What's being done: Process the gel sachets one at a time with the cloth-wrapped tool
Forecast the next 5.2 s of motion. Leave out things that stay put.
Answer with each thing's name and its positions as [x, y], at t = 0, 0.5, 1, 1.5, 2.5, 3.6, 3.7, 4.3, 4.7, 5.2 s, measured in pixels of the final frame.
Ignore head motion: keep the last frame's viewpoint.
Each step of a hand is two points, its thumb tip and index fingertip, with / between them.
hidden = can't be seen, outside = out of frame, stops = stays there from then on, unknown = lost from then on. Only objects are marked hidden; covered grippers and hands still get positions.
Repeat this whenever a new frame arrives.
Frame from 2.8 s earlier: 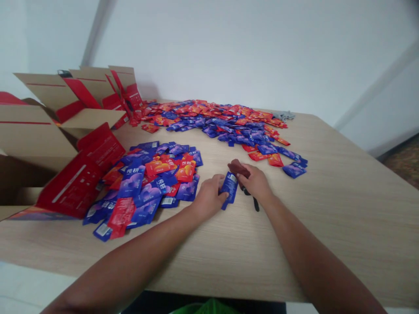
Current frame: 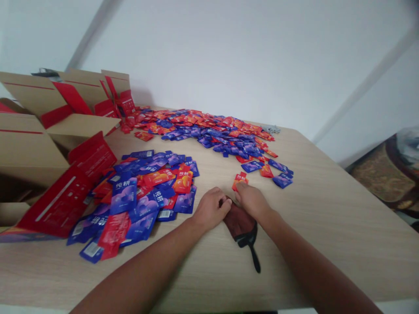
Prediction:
brown cloth-wrapped tool with black strap: [240, 223] [241, 219] [250, 223] stops
red-orange gel sachet: [240, 181] [238, 177] [222, 175] [229, 179] [229, 189] [230, 212] [231, 213] [232, 211] [231, 208] [231, 200]
left hand: [230, 202]/[226, 208] [227, 190]/[227, 198] [225, 184]/[224, 190] [230, 190]/[225, 196] [230, 190]/[227, 195] [234, 192]/[228, 199] [235, 193]/[229, 201] [232, 192]/[228, 200] [231, 191]/[226, 199] [228, 187]/[223, 196]
right hand: [238, 193]/[235, 190] [246, 183]/[241, 180] [230, 189]/[227, 186] [229, 190]/[226, 198] [233, 187]/[232, 196] [231, 188]/[231, 192] [232, 187]/[232, 193] [230, 186]/[231, 193] [230, 187]/[234, 196] [235, 183]/[234, 191]

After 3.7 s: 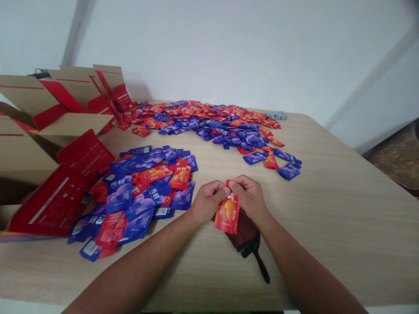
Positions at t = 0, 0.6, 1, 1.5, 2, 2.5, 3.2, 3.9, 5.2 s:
red-orange gel sachet: [228, 210] [230, 207] [229, 205] [228, 196] [235, 183] [225, 168] [229, 173] [223, 169] [220, 193]
left hand: [232, 189]/[227, 197] [230, 188]/[226, 196] [229, 187]/[224, 194] [225, 182]/[221, 191] [231, 188]/[224, 198] [225, 181]/[221, 188] [228, 194]/[230, 196] [218, 178]/[217, 187] [222, 177]/[219, 182]
right hand: [230, 182]/[230, 188] [228, 181]/[230, 188] [228, 182]/[233, 191] [233, 178]/[233, 186] [242, 172]/[243, 182] [227, 184]/[228, 192] [227, 180]/[224, 185] [226, 184]/[225, 181] [225, 185]/[224, 190]

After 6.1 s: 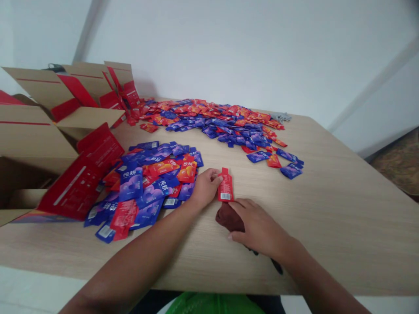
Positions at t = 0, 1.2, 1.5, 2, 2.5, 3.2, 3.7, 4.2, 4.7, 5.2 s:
brown cloth-wrapped tool with black strap: [234, 222] [227, 185] [227, 174] [230, 167] [229, 173] [227, 182] [228, 166] [233, 169] [226, 182] [228, 163]
red-orange gel sachet: [225, 186] [232, 197] [227, 192] [227, 188] [227, 190] [224, 191] [226, 188] [226, 187] [223, 191] [226, 187]
left hand: [222, 178]/[222, 174] [235, 220]/[231, 202] stops
right hand: [231, 233]/[225, 207] [235, 194]/[223, 181] [234, 184]/[223, 173] [234, 173]/[227, 165] unknown

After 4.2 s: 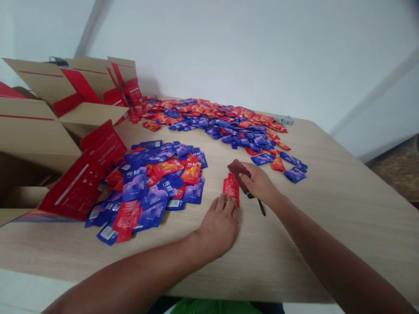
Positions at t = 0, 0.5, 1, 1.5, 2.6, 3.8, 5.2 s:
brown cloth-wrapped tool with black strap: [240, 172] [232, 186] [233, 166] [242, 163] [233, 166] [234, 168] [243, 196]
red-orange gel sachet: [230, 189] [228, 193] [231, 190] [231, 190] [231, 189] [231, 190] [240, 212]
right hand: [242, 176]/[234, 166] [235, 191]/[230, 178] [235, 170]/[232, 162] [242, 164]/[238, 158] [235, 170]/[232, 161] [236, 172]/[231, 163] [245, 202]/[238, 189]

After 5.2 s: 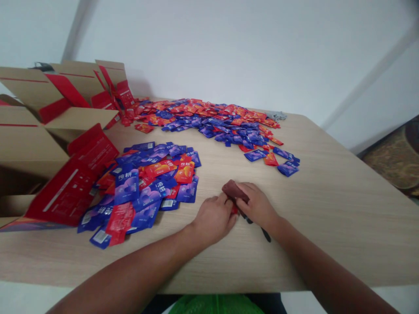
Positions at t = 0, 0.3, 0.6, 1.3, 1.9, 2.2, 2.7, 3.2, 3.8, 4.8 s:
brown cloth-wrapped tool with black strap: [236, 193] [234, 184] [232, 175] [238, 192] [231, 182] [231, 175] [235, 186] [235, 182] [238, 174] [233, 175]
red-orange gel sachet: [234, 208] [231, 198] [230, 196] [232, 201] [229, 196] [229, 194] [230, 197] [229, 193] stops
right hand: [239, 198]/[232, 185] [236, 188]/[229, 178] [234, 179]/[229, 170] [241, 198]/[234, 185] [233, 187]/[227, 176] [233, 180]/[229, 171] [237, 192]/[231, 177] [238, 189]/[230, 176] [237, 179]/[235, 167] [233, 180]/[229, 169]

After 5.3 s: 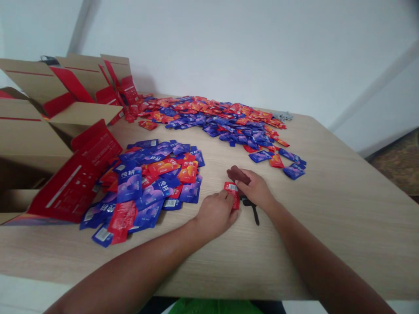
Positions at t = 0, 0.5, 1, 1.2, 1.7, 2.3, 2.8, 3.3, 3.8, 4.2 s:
brown cloth-wrapped tool with black strap: [240, 177] [237, 187] [244, 171] [244, 171] [249, 170] [243, 189] [233, 184] [237, 171] [238, 179] [231, 186]
left hand: [238, 211]/[233, 200] [237, 211]/[232, 204] [240, 217]/[232, 200] [234, 213]/[230, 200] [219, 196]/[219, 182] [237, 215]/[239, 207] [235, 216]/[236, 212] stops
right hand: [239, 182]/[235, 172] [239, 193]/[234, 180] [242, 174]/[241, 165] [242, 174]/[241, 165] [245, 171]/[246, 164] [243, 193]/[237, 182] [236, 190]/[229, 178] [237, 176]/[233, 168] [239, 184]/[234, 172] [234, 192]/[226, 181]

